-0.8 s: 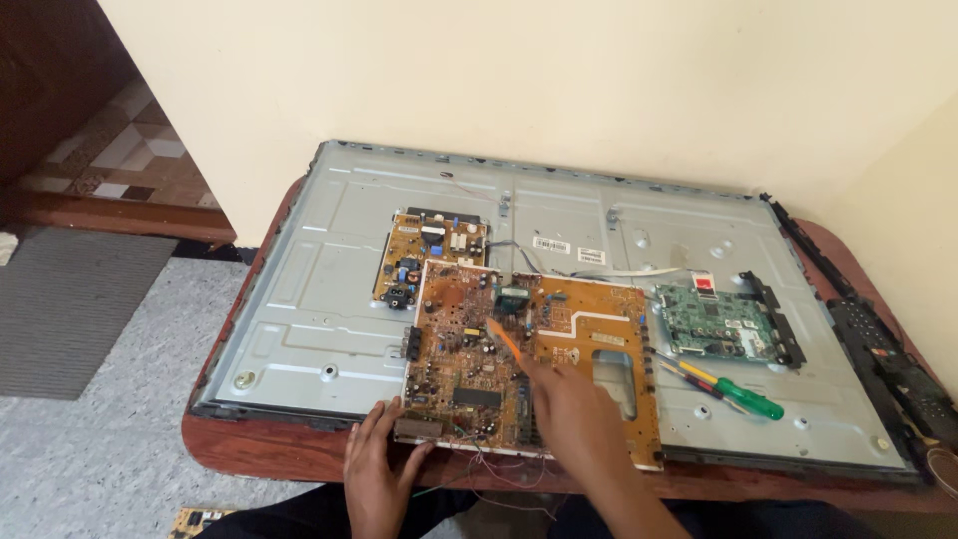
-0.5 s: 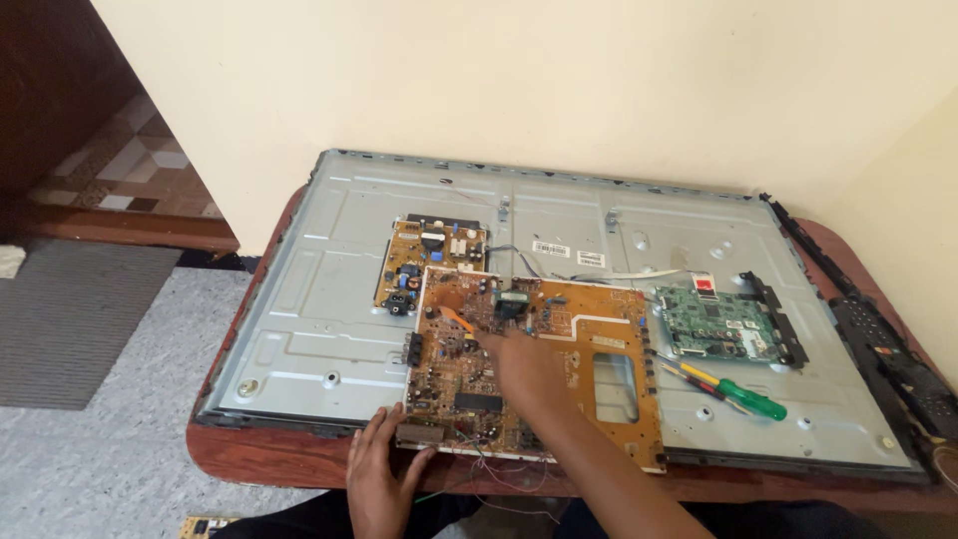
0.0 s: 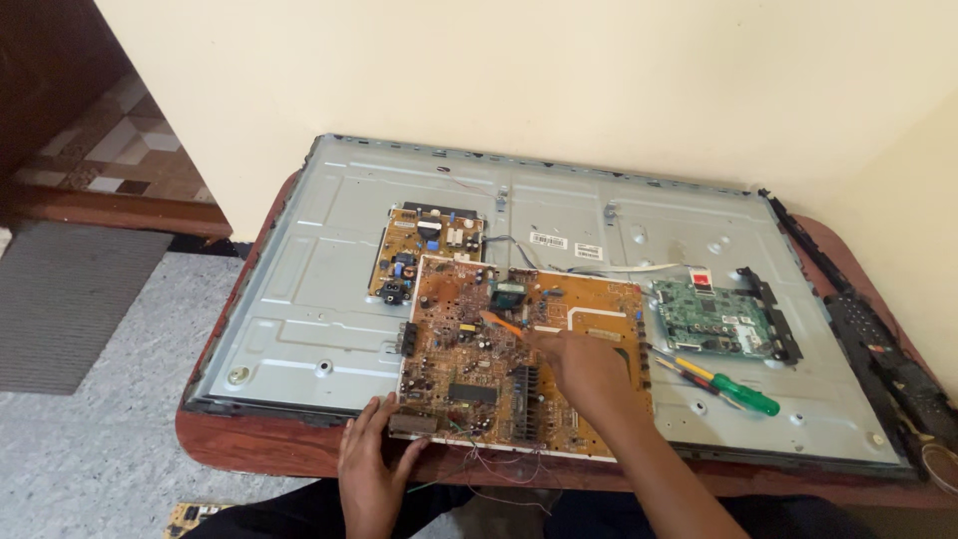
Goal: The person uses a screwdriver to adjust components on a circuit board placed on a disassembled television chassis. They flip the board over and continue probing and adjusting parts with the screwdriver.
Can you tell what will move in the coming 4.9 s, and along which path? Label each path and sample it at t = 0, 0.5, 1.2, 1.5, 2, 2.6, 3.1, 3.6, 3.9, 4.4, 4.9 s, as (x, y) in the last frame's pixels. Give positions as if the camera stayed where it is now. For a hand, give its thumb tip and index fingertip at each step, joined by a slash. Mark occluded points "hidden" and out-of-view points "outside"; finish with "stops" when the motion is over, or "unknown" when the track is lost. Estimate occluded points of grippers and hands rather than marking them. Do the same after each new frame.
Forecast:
large brown circuit board with green underside: (522, 356) (522, 356) (522, 356) (522, 356) (522, 356) (522, 356) (520, 360) (525, 365) (552, 321) (558, 333) (514, 362)
orange toothbrush: (516, 332) (520, 334) (557, 317) (560, 381) (581, 384) (572, 395) (643, 348) (690, 344) (763, 330) (797, 281) (675, 319)
left hand: (421, 440)/(391, 401) (421, 440)/(390, 401) (420, 438)/(389, 401) (423, 439)/(392, 402) (420, 439)/(389, 401) (407, 434)/(389, 395) (383, 357)/(370, 363) (391, 361)/(384, 356) (374, 315)/(380, 319) (341, 297)/(388, 270) (366, 330)/(384, 309)
right hand: (551, 352)/(529, 339) (558, 346)/(533, 333) (563, 351)/(559, 327) (576, 419)/(568, 387) (588, 417)/(580, 383) (607, 444)/(590, 408) (652, 374)/(638, 368) (680, 360)/(666, 353) (752, 344)/(737, 336) (747, 309)/(740, 297) (664, 340)/(653, 329)

